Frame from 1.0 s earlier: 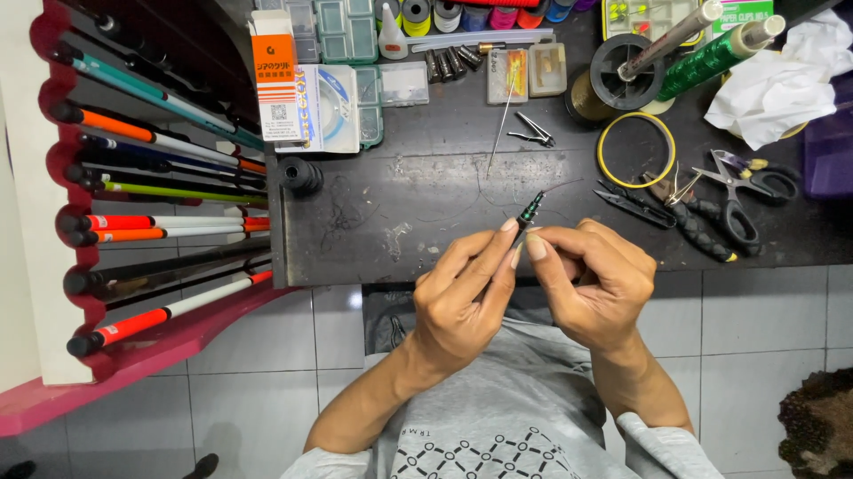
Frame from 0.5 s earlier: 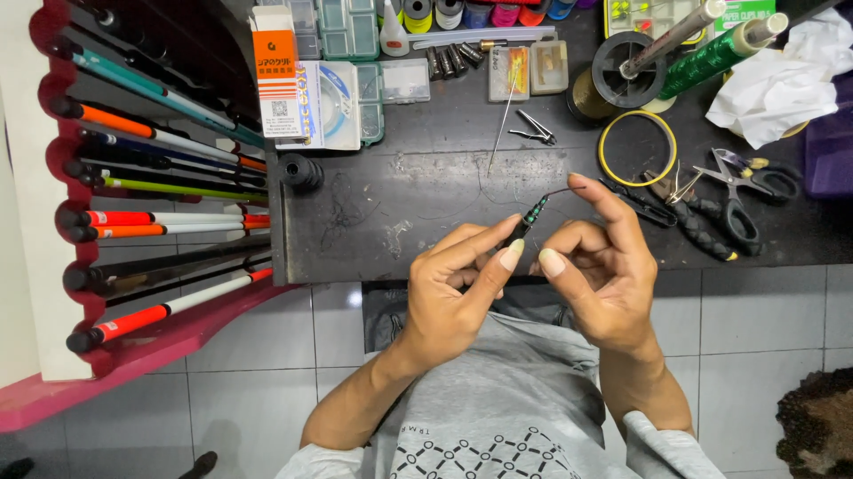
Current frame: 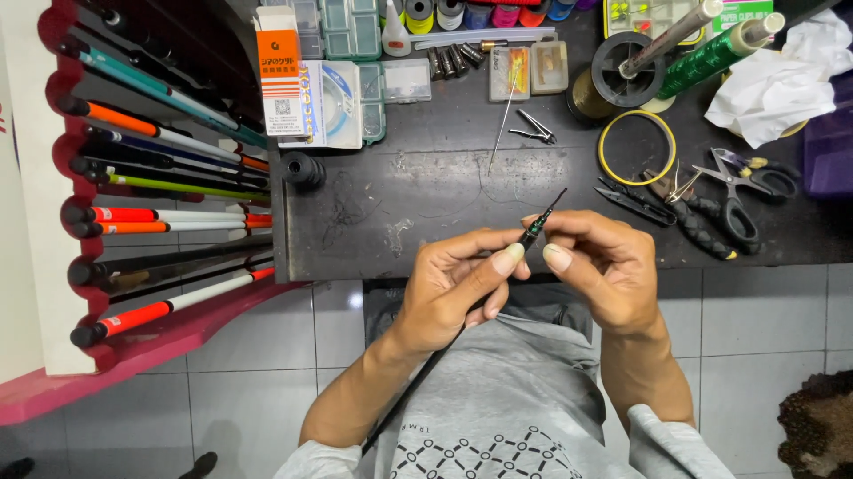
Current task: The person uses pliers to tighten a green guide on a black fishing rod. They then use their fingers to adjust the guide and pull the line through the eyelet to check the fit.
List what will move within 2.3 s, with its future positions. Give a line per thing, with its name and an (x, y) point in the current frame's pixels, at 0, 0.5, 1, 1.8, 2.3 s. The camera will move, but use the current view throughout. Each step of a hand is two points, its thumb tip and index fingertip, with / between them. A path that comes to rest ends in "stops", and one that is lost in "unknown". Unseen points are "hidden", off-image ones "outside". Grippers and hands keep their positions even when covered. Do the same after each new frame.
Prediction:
left hand: (508, 256)/(526, 232) (510, 258)/(532, 243) (527, 258)/(517, 225) (502, 236)/(511, 232) (503, 240)/(510, 235)
right hand: (546, 250)/(534, 223) (532, 253)/(529, 237) (532, 240)/(533, 226) (579, 251)/(574, 223) (559, 249)/(557, 234)

